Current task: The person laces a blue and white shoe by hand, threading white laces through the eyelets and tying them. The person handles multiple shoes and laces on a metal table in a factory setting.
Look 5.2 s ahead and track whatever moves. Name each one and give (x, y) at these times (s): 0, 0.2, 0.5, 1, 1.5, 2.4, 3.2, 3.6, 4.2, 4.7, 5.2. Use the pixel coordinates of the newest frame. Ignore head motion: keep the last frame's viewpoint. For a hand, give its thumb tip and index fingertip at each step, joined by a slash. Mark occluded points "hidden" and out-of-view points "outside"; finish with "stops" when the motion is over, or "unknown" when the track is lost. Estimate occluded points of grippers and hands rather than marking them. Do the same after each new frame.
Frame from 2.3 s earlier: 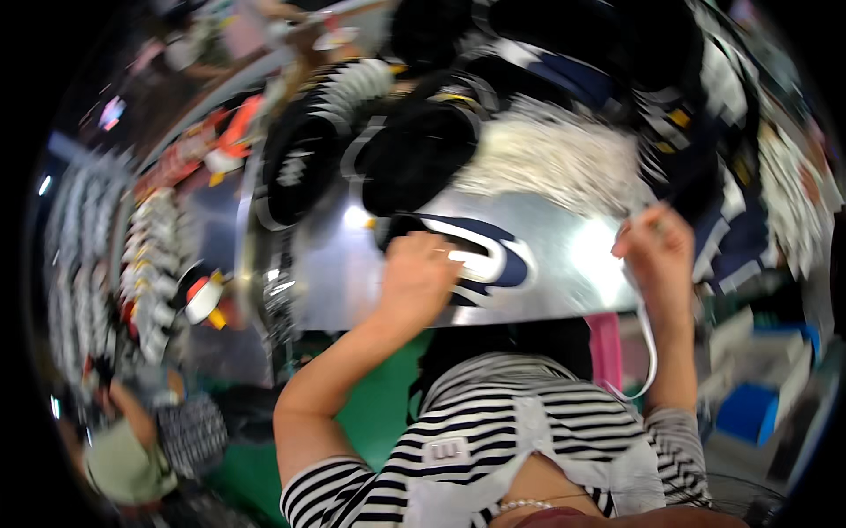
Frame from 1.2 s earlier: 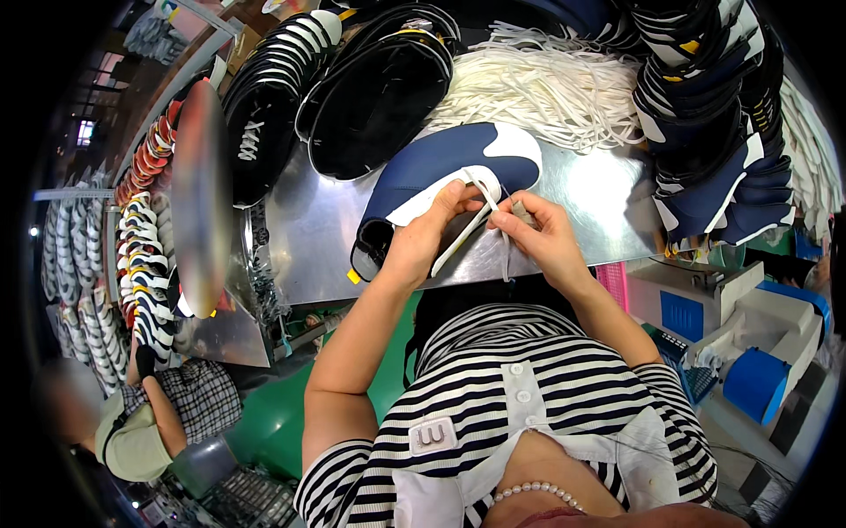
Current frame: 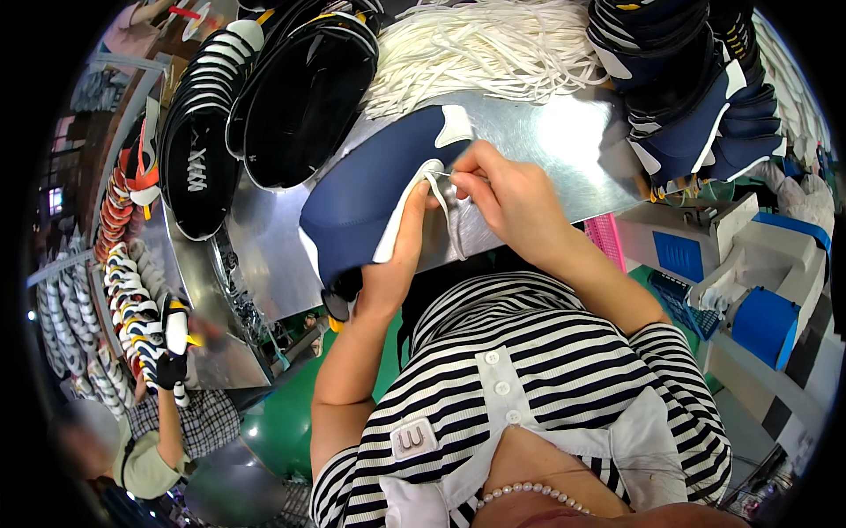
blue and white shoe upper: (383, 198) (397, 188) (433, 164) (395, 169) (355, 118) (427, 198) (412, 198) (417, 186) (422, 181) (422, 190) (397, 186)
white shoelace: (449, 218) (449, 216) (449, 214) (464, 209) (447, 168) (494, 167) (463, 162) (456, 156) (447, 163) (495, 195) (463, 239)
small lacing awl: (456, 176) (472, 162) (496, 144) (532, 118) (524, 261) (516, 117) (480, 135) (491, 149) (466, 193) (490, 171) (517, 148)
left hand: (425, 187)/(428, 177) (434, 197)/(431, 180) (393, 170)/(411, 172) (420, 200)/(410, 184) (373, 160)/(356, 144) (435, 187)/(428, 174) (435, 190)/(424, 178) (458, 181)/(437, 190) (452, 207)/(443, 190) (451, 236)/(458, 218) (427, 195)/(426, 194)
right hand: (457, 181)/(465, 173) (449, 181)/(452, 176) (499, 152)/(514, 108) (505, 116)/(505, 116) (515, 274)/(519, 267) (483, 142)/(477, 139) (453, 150)/(457, 138) (475, 155)/(483, 134) (470, 199)/(481, 191) (530, 135)/(531, 126) (479, 163)/(497, 137)

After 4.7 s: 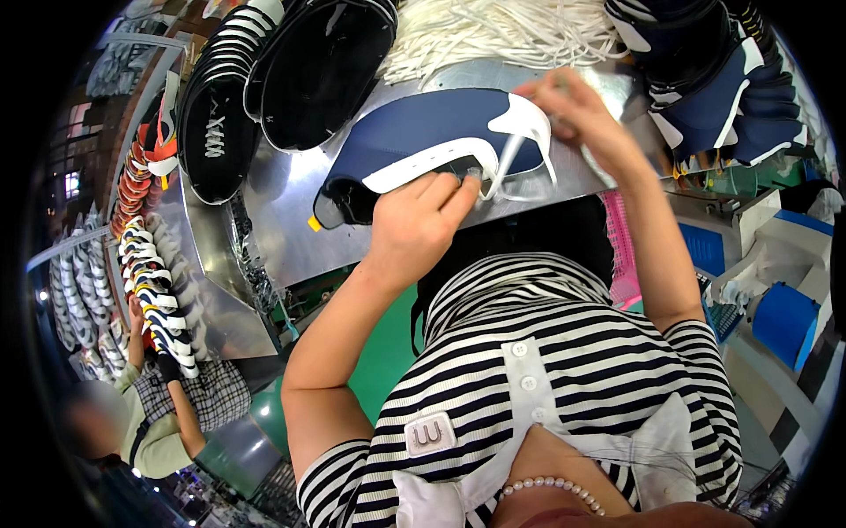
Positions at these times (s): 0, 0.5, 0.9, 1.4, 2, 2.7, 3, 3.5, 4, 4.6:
blue and white shoe upper: (430, 152) (411, 151) (422, 156) (436, 177) (439, 180) (450, 149) (448, 128) (446, 132) (460, 133) (460, 133)
white shoelace: (506, 161) (474, 207) (484, 205) (496, 213) (490, 202) (341, 187) (515, 156) (463, 167) (412, 142) (432, 161)
small lacing awl: (502, 138) (529, 115) (533, 122) (537, 129) (542, 134) (567, 116) (557, 104) (519, 119) (553, 71) (532, 75)
left hand: (460, 201)/(468, 183) (439, 162)/(438, 162) (445, 169)/(443, 169) (469, 187)/(462, 193) (458, 180)/(454, 173) (203, 250)/(202, 245) (514, 209)/(535, 194) (408, 135)/(410, 129) (356, 135)/(363, 127) (378, 177)/(386, 153)
right hand: (540, 100)/(543, 94) (490, 129)/(509, 105) (497, 131)/(514, 110) (501, 139)/(517, 122) (510, 142)/(521, 126) (538, 114)/(546, 106) (536, 100)/(556, 90) (488, 127)/(497, 133) (520, 61)/(530, 63) (507, 74)/(505, 68)

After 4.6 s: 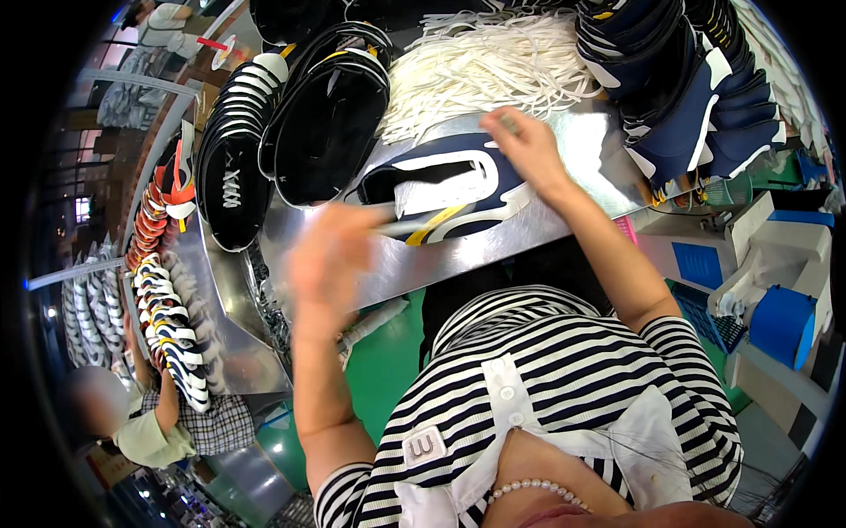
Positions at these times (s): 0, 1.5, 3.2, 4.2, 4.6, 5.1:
blue and white shoe upper: (447, 189) (452, 176) (433, 192) (427, 204) (426, 220) (430, 208)
white shoelace: (416, 222) (465, 179) (504, 158) (453, 208) (424, 240) (359, 230)
small lacing awl: (509, 124) (507, 184) (482, 188) hidden hidden (481, 140)
left hand: (372, 238)/(378, 217) (454, 196)/(458, 196) (454, 195)/(450, 193) (433, 201)/(441, 221) (437, 202)/(432, 186) (278, 318)/(259, 300)
right hand: (485, 127)/(484, 120) (482, 185)/(471, 192) (465, 197)/(473, 200) (476, 184)/(483, 169) (455, 179)/(464, 167) (475, 148)/(485, 139)

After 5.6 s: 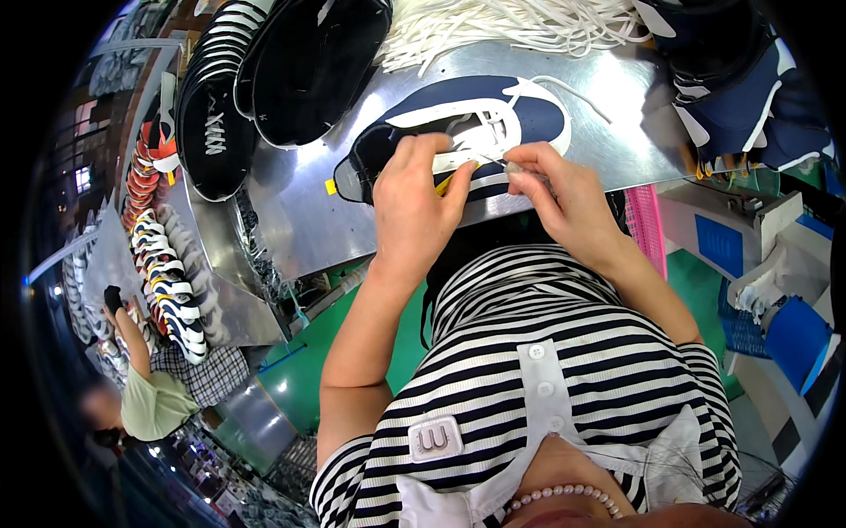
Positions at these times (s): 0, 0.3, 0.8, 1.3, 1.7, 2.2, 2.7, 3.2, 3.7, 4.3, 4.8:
blue and white shoe upper: (456, 143) (452, 140) (458, 148) (457, 159) (448, 170) (457, 171) (464, 142) (465, 134) (447, 123) (457, 114) (444, 129)
white shoelace: (500, 125) (500, 125) (497, 154) (495, 187) (494, 179) (494, 187) (480, 183) (484, 138) (503, 160) (501, 146) (495, 125)
small lacing awl: (513, 168) (509, 173) (539, 158) (501, 160) (498, 131) (508, 160) (472, 137) (542, 115) (529, 281) (530, 234) (519, 103)
left hand: (470, 167)/(447, 148) (467, 170)/(448, 158) (478, 187)/(457, 172) (487, 203)/(469, 195) (478, 178)/(418, 127) (466, 170)/(430, 135) (462, 161)/(442, 124) (437, 138)/(420, 98) (462, 139)/(446, 122) (465, 148)/(462, 130) (491, 155)/(472, 133)
right hand: (515, 175)/(512, 158) (510, 178)/(508, 166) (516, 178)/(515, 154) (488, 171)/(479, 151) (467, 144)/(466, 134) (501, 166)/(503, 145) (476, 155)/(492, 142) (530, 130)/(528, 106) (540, 276)/(538, 264) (509, 241)/(508, 234) (496, 110)/(501, 97)

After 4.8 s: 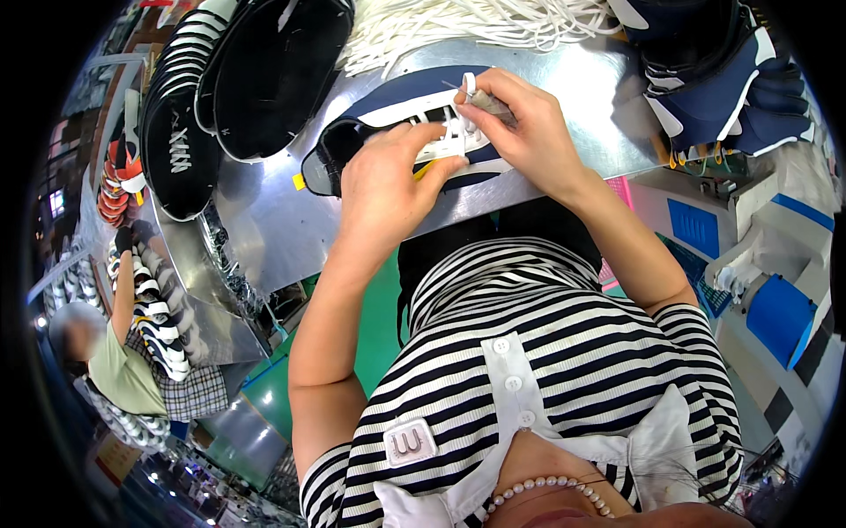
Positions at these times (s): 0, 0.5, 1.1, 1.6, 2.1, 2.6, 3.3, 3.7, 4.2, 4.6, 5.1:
blue and white shoe upper: (410, 132) (425, 130) (425, 145) (417, 150) (428, 152) (416, 161) (414, 159) (413, 161) (416, 160) (431, 145) (435, 153)
white shoelace: (463, 125) (462, 119) (466, 149) (454, 172) (469, 138) (454, 158) (458, 162) (450, 165) (447, 156) (427, 165) (460, 147)
small lacing awl: (486, 102) (500, 159) (498, 167) (458, 144) (459, 124) (460, 104) (489, 139) (482, 127) (496, 115) (460, 294) (502, 176)
left hand: (459, 157)/(439, 135) (462, 157)/(436, 149) (457, 177)/(442, 170) (444, 179)/(440, 175) (456, 183)/(449, 169) (440, 142)/(398, 123) (435, 153)/(402, 131) (424, 165)/(397, 137) (426, 172)/(401, 126) (411, 128)/(401, 110) (422, 195)/(403, 171)
right hand: (463, 110)/(468, 96) (499, 163)/(507, 155) (502, 162)/(510, 150) (458, 158)/(455, 140) (537, 36)/(526, 28) (438, 123)/(437, 117) (471, 142)/(477, 134) (472, 133)/(474, 118) (467, 134)/(457, 113) (449, 247)/(436, 248) (474, 185)/(479, 178)

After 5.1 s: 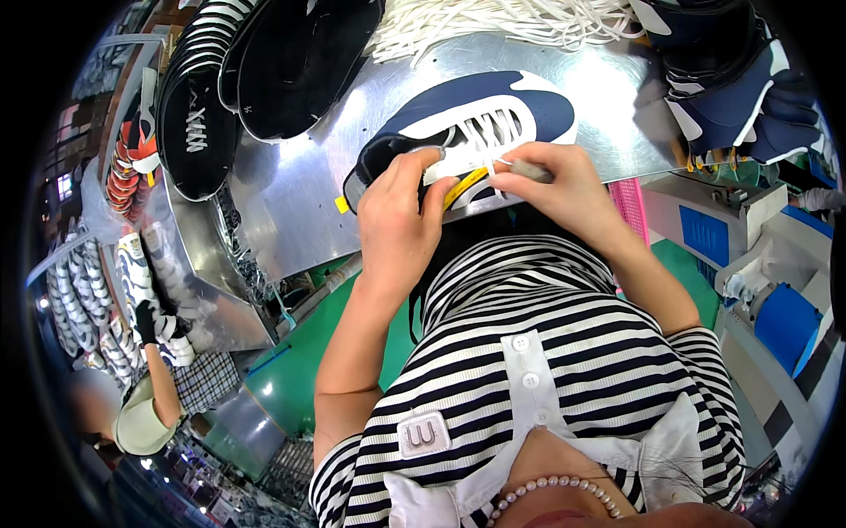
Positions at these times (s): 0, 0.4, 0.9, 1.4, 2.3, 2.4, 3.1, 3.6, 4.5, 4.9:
blue and white shoe upper: (463, 143) (454, 144) (462, 131) (454, 138) (466, 160) (465, 159) (336, 215) (197, 150) (171, 158) (171, 158)
white shoelace: (486, 139) (474, 131) (485, 123) (492, 131) (485, 161) (485, 161) (288, 136) (192, 142) stops
small lacing awl: (526, 169) (507, 135) (511, 170) (552, 128) (500, 123) (501, 128) (476, 121) outside (720, 7) (741, 40)
blue and white shoe upper: (305, 63) (305, 63) (305, 63) (305, 63) (305, 63) (305, 63) (305, 63) (305, 63) (367, 129) (372, 128)
white shoelace: hidden hidden hidden hidden hidden hidden hidden hidden (608, 35) (657, 61)
left hand: (448, 183)/(430, 158) (463, 175)/(438, 157) (469, 167)/(453, 149) (470, 184)/(463, 155) (458, 189)/(483, 178) (446, 195)/(473, 186) (340, 257)/(305, 221) (241, 78)/(215, 77) (438, 201)/(417, 161) (629, 106)/outside
right hand: (499, 177)/(503, 170) (472, 141)/(477, 140) (506, 175)/(518, 165) (523, 135)/(525, 125) (485, 140)/(488, 126) (487, 143)/(490, 128) (456, 140)/(456, 136) outside (725, 14)/outside (745, 51)/(711, 20)

